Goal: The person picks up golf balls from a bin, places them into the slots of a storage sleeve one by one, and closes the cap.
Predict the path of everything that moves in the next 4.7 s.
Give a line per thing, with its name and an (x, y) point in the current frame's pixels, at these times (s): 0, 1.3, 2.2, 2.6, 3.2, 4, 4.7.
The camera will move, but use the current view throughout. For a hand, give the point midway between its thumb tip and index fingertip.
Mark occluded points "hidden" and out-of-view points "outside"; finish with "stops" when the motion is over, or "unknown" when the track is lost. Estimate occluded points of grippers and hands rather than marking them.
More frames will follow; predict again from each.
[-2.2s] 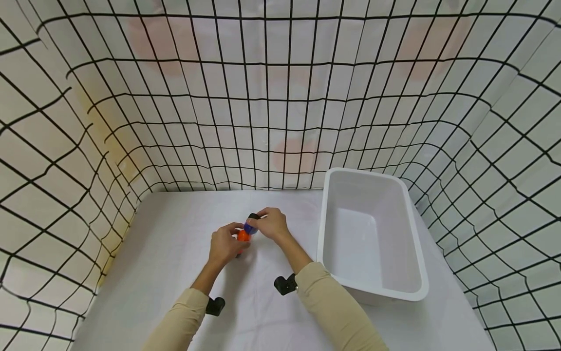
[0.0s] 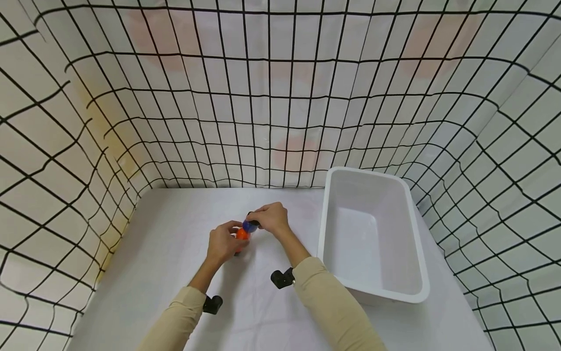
right hand: (254, 215) (255, 214) (255, 216) (254, 217) (256, 217) (253, 217) (271, 206)

